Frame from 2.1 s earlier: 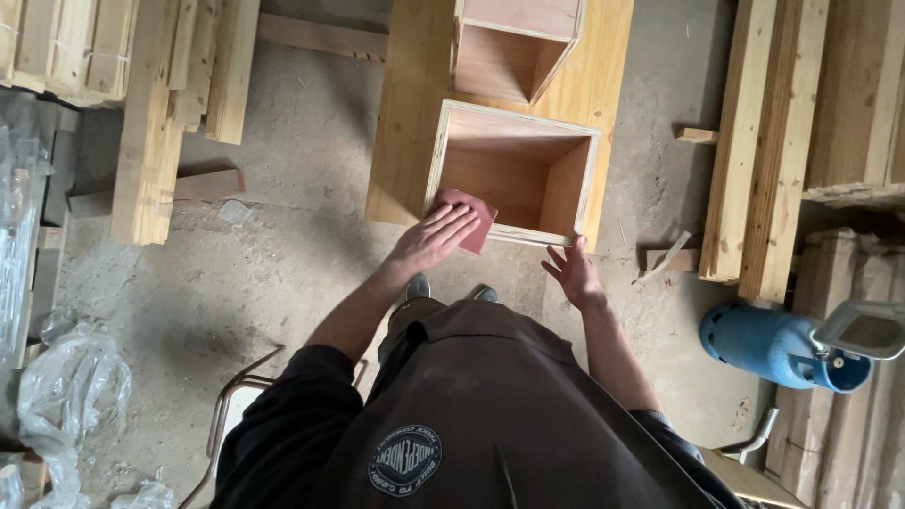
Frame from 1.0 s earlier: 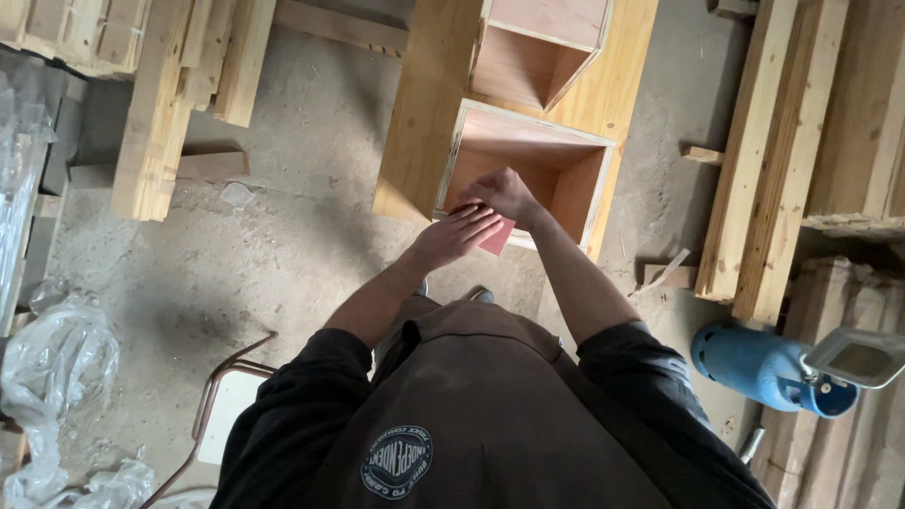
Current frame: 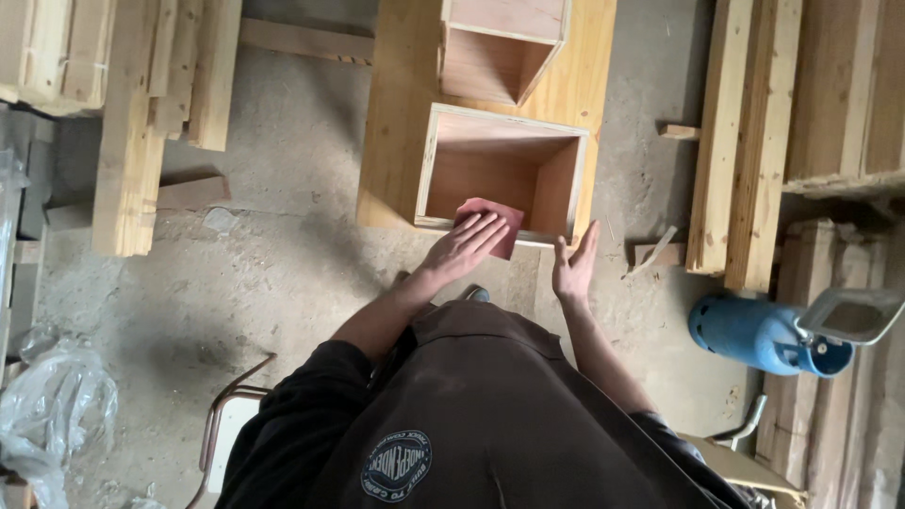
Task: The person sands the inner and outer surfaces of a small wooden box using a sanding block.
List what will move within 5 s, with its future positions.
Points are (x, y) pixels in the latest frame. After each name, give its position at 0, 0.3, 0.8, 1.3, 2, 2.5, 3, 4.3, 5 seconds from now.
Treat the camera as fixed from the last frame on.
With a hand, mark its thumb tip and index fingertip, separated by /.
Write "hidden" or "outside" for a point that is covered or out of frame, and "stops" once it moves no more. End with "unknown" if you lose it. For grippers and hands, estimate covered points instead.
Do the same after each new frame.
red sandpaper sheet: (489, 226) (454, 223) (457, 222) (435, 219) (447, 217) (422, 215) (419, 213) (462, 152) (413, 173)
left hand: (488, 240)/(507, 227) (448, 238)/(468, 226) (454, 236)/(473, 224) (433, 233)/(452, 218) (446, 234)/(464, 219) (426, 230)/(445, 214) (412, 214)/(399, 198) (425, 227)/(412, 192) (412, 233)/(409, 218)
right hand: (559, 234)/(597, 216) (544, 265)/(579, 229) (547, 266)/(580, 230) (549, 268)/(578, 223) (553, 272)/(573, 230) (554, 275)/(573, 227) (579, 265)/(573, 269) (468, 151)/(469, 141) (410, 178)/(419, 154)

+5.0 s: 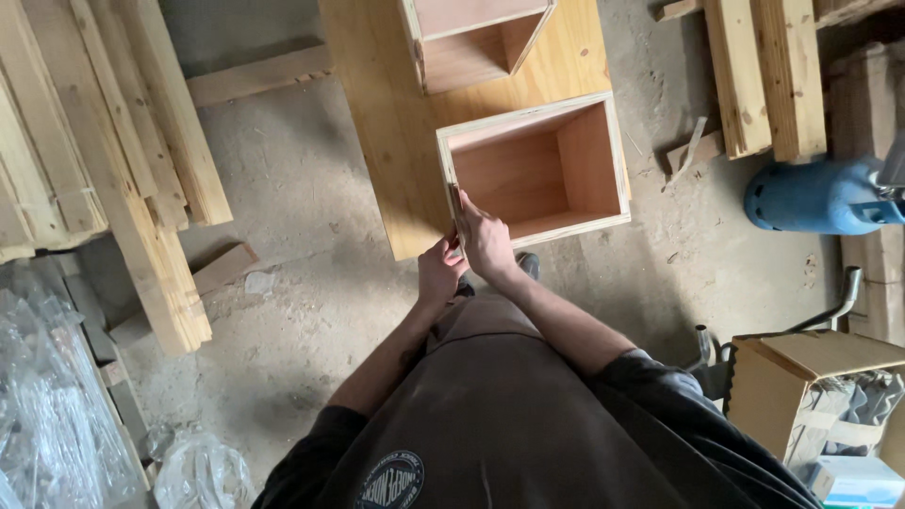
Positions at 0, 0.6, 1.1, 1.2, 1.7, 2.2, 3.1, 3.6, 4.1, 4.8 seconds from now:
red sandpaper sheet: (457, 211) (453, 162) (456, 205) (454, 182) (451, 159) (459, 202) (450, 161) (459, 202) (487, 224) (451, 207)
left hand: (470, 259)/(459, 243) (484, 251)/(460, 224) (477, 253)/(460, 231) (477, 254)/(460, 231) (475, 253)/(459, 231) (470, 252)/(461, 236) (477, 251)/(462, 242) (473, 253)/(461, 241) (505, 216)/(469, 196) (462, 218)/(481, 206)
right hand: (457, 218)/(456, 188) (459, 183)/(458, 142) (459, 228)/(459, 189) (458, 217)/(456, 163) (457, 183)/(454, 140) (465, 229)/(463, 191) (461, 181)/(455, 142) (460, 224)/(459, 189) (504, 214)/(499, 217) (549, 240)/(577, 193)

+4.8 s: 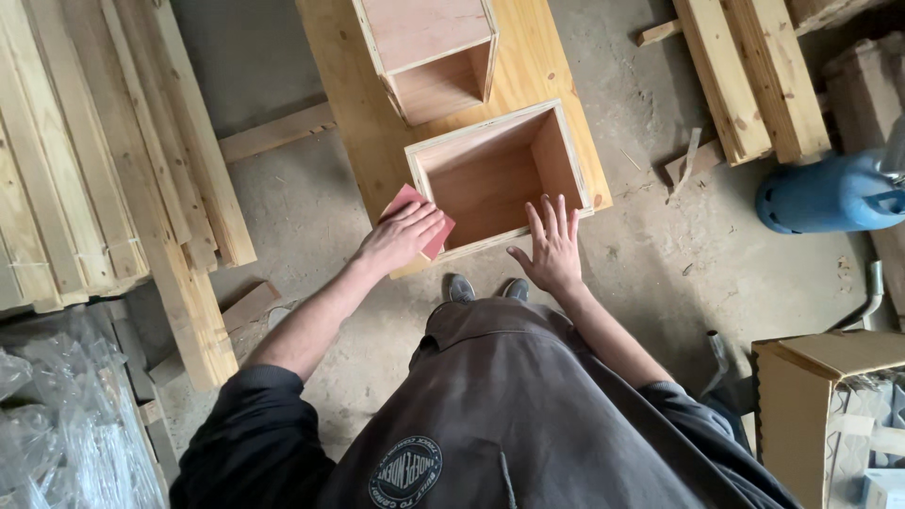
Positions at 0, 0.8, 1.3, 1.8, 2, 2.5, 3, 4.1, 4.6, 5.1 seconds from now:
red sandpaper sheet: (417, 222) (417, 201) (409, 196) (413, 231) (407, 224) (414, 241) (418, 216) (432, 215) (411, 204) (403, 205)
left hand: (428, 232)/(445, 221) (429, 214)/(443, 202) (425, 207)/(438, 199) (423, 246)/(437, 239) (422, 240)/(436, 233) (427, 256)/(443, 244) (435, 239)/(428, 244) (444, 237)/(460, 228) (426, 250)/(444, 237) (420, 223)/(437, 217)
right hand: (506, 249)/(529, 204) (525, 244)/(524, 212) (521, 246)/(526, 219) stops

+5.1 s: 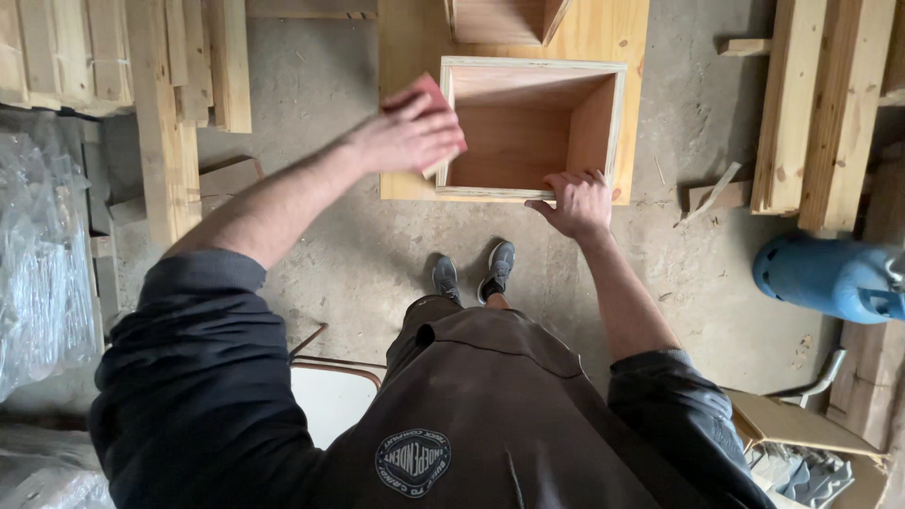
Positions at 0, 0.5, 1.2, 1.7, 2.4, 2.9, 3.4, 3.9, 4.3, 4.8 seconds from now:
red sandpaper sheet: (426, 122) (441, 190) (354, 144) (414, 134) (408, 151) (447, 139) (452, 91) (458, 128) (507, 156) (604, 194)
left hand: (438, 147)/(458, 147) (458, 211)/(477, 192) (374, 153)/(384, 133) (437, 151)/(455, 139) (401, 137)/(394, 138) (444, 167)/(458, 121) (453, 116)/(461, 72) (466, 156)/(469, 110) (478, 157)/(482, 157) (448, 175)/(442, 154)
right hand: (530, 206)/(546, 182) (527, 206)/(545, 181) (531, 206)/(546, 184) (532, 204)/(548, 181) (530, 199)/(541, 166) (530, 206)/(543, 175) (526, 206)/(540, 181) (527, 206)/(540, 176) (480, 221)/(494, 172) (614, 204)/(600, 164)

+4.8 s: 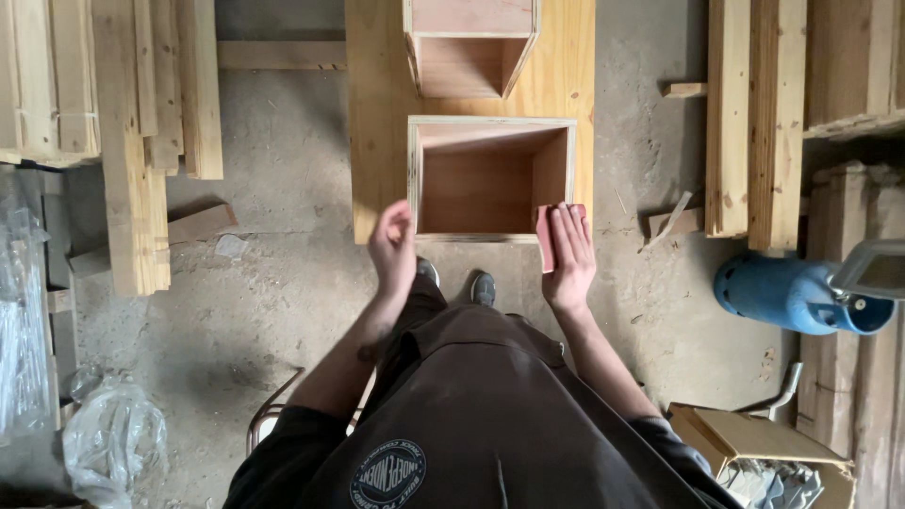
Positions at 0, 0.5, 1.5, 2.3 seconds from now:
red sandpaper sheet: (559, 236) (449, 245) (438, 240) (448, 246)
left hand: (414, 222)/(408, 202) (428, 168)/(411, 153) (422, 166)/(412, 170) (421, 173)/(413, 174)
right hand: (568, 244)/(553, 210) (445, 257)/(426, 229) (431, 249)/(416, 223) (444, 252)/(429, 230)

